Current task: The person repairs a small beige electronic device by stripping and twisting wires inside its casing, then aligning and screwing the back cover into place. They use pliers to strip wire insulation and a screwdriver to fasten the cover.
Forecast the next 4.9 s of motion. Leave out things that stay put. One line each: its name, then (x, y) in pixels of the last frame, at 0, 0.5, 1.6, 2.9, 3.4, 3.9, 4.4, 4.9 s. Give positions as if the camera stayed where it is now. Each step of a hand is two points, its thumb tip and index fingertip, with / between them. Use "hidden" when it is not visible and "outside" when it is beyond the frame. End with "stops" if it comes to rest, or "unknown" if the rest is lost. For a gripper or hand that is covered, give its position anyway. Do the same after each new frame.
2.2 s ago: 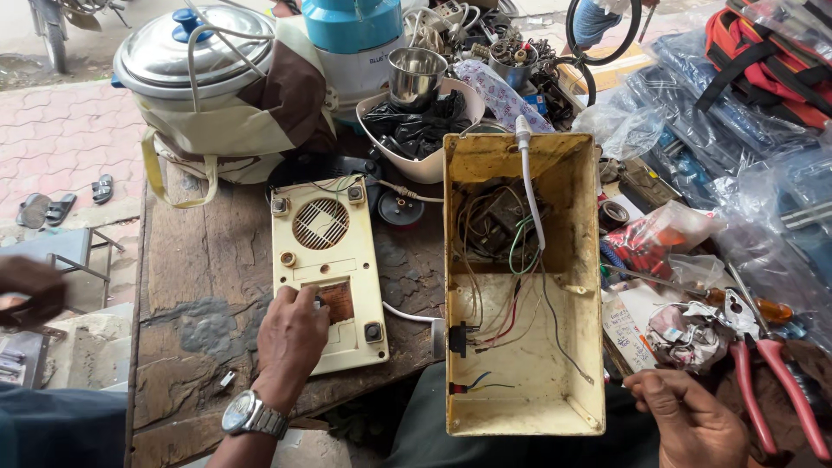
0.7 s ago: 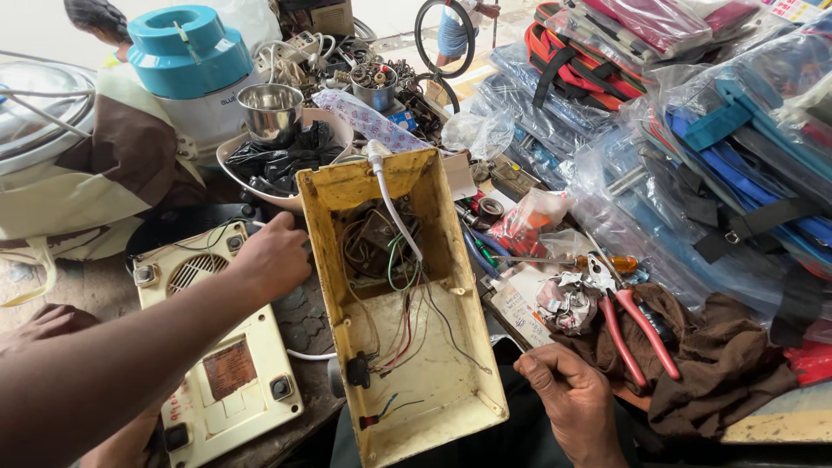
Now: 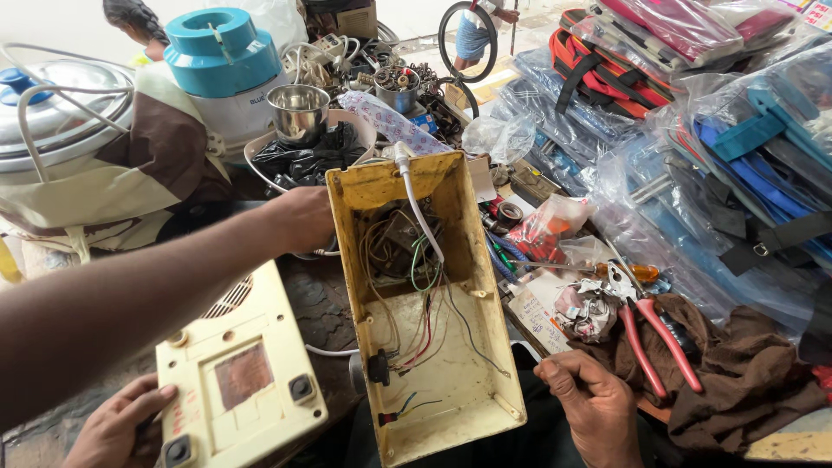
beige vented back cover: (234, 360) (239, 428) (541, 392) outside outside outside outside outside
left hand: (331, 224)/(351, 217) (348, 207)/(358, 207) (437, 426)/(444, 402) (589, 459)/(627, 424) (579, 462)/(598, 433) outside/(598, 455) outside/(577, 429) (573, 462)/(565, 442)
right hand: (548, 369)/(543, 374) (493, 415)/(494, 412) (605, 441)/(610, 380) outside outside outside outside outside

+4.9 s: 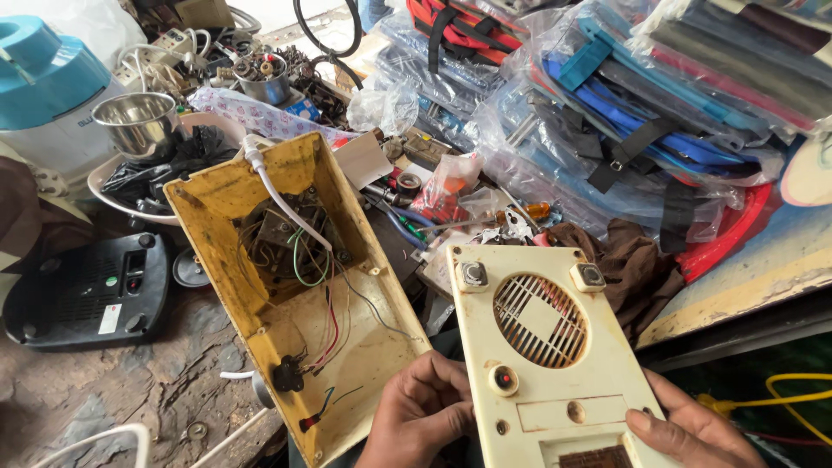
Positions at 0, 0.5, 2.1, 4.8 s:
beige vented back cover: (562, 395) (551, 392) (153, 431) hidden
left hand: (475, 405)/(468, 389) (488, 401)/(465, 363) (27, 465)/(23, 451) unknown
right hand: (637, 414)/(608, 372) (626, 406)/(596, 363) (521, 361)/(541, 308) (365, 86)/(365, 83)

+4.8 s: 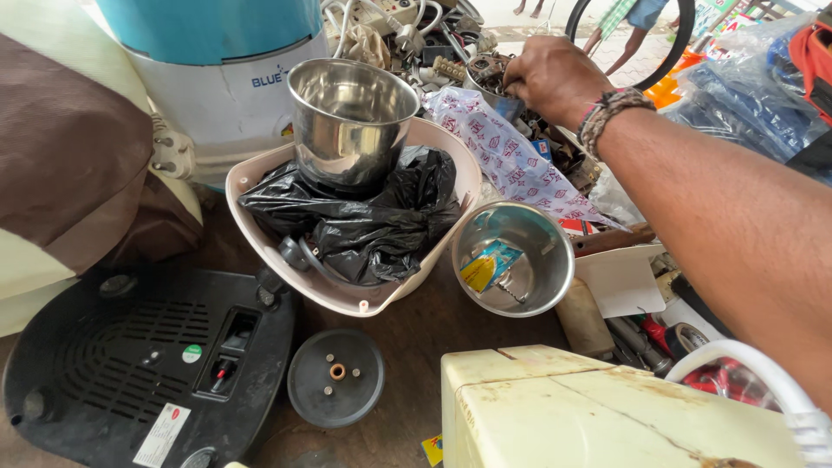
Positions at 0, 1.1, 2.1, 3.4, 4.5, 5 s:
beige vented back cover: hidden (225, 368) (596, 458) outside outside outside
small metal nut: hidden outside (556, 453) hidden hidden hidden
right hand: (513, 85)/(513, 82) outside/(679, 450) outside/(558, 439) outside outside outside

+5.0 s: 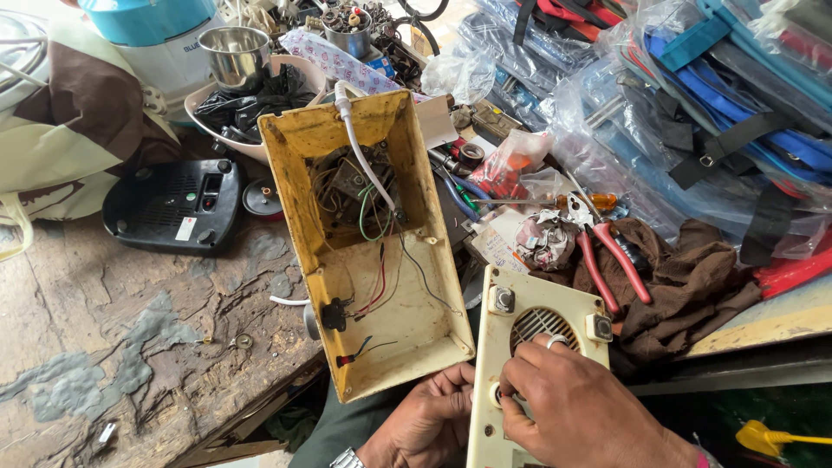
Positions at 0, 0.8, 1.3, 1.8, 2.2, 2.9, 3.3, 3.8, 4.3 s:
beige vented back cover: (538, 398) (541, 397) (548, 390) (555, 384) (558, 383) (562, 385) (561, 391) (554, 376) (452, 288)
left hand: (478, 392)/(492, 383) (482, 406)/(495, 364) (482, 387)/(506, 376) (490, 408)/(507, 381) (491, 409)/(504, 389) (509, 418)/(520, 398) (499, 405)/(511, 392) (495, 404)/(512, 372) (372, 257)/(390, 229)
right hand: (505, 403)/(513, 385) (507, 403)/(518, 388) (509, 398)/(518, 384) (522, 404)/(534, 389) (522, 408)/(536, 393) (528, 407)/(537, 388) (528, 410)/(482, 361) (521, 415)/(498, 383) (391, 269)/(378, 221)

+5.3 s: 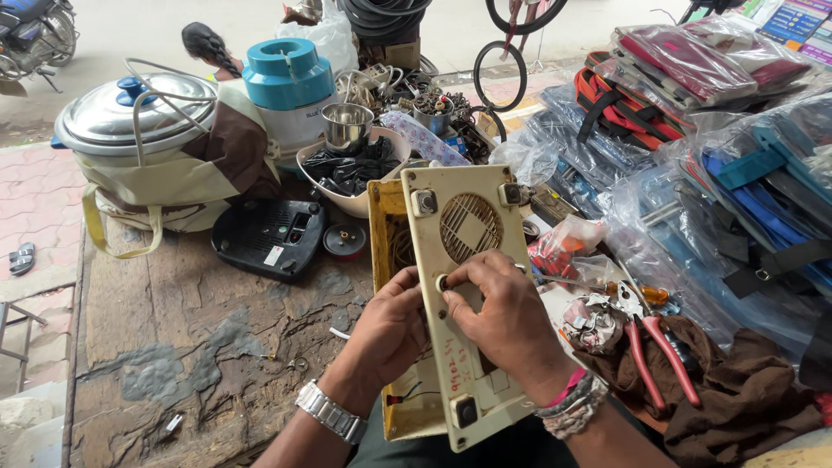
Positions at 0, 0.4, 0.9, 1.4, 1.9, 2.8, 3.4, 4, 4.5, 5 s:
beige vented back cover: (481, 299) (488, 304) (495, 309) (495, 313) (493, 307) (488, 304) (487, 302) (485, 301) (476, 293) (482, 292)
left hand: (425, 283)/(439, 271) (425, 285)/(440, 279) (440, 294)/(459, 286) (434, 290)/(449, 294) (429, 292)/(446, 291) (429, 294)/(447, 283) (431, 284)/(459, 284) (431, 294)/(440, 271) (419, 283)/(438, 274) (428, 274)/(447, 277)
right hand: (445, 298)/(456, 283) (432, 352)/(456, 283) (463, 361)/(476, 287) (462, 365)/(473, 286) (460, 361)/(470, 285) (456, 357)/(467, 279) (446, 354)/(458, 278) (443, 354)/(458, 276) (434, 351)/(453, 279) (439, 346)/(455, 288)

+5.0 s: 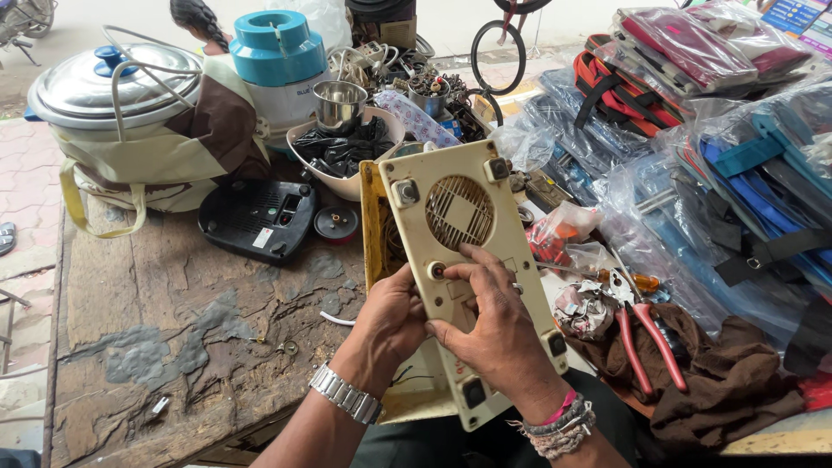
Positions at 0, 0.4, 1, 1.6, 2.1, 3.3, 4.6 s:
beige vented back cover: (476, 276) (477, 272) (498, 285) (501, 291) (499, 282) (500, 275) (434, 291)
left hand: (421, 257)/(441, 260) (419, 261)/(438, 259) (421, 250)/(437, 278) (431, 268)/(447, 246) (429, 266)/(449, 247) (446, 262)/(432, 233) (380, 230)/(394, 247)
right hand: (432, 328)/(449, 271) (498, 287)/(528, 251) (555, 289)/(541, 282) (558, 297)/(545, 295) (555, 293)/(538, 293) (556, 287)/(538, 287) (494, 328)/(489, 308)

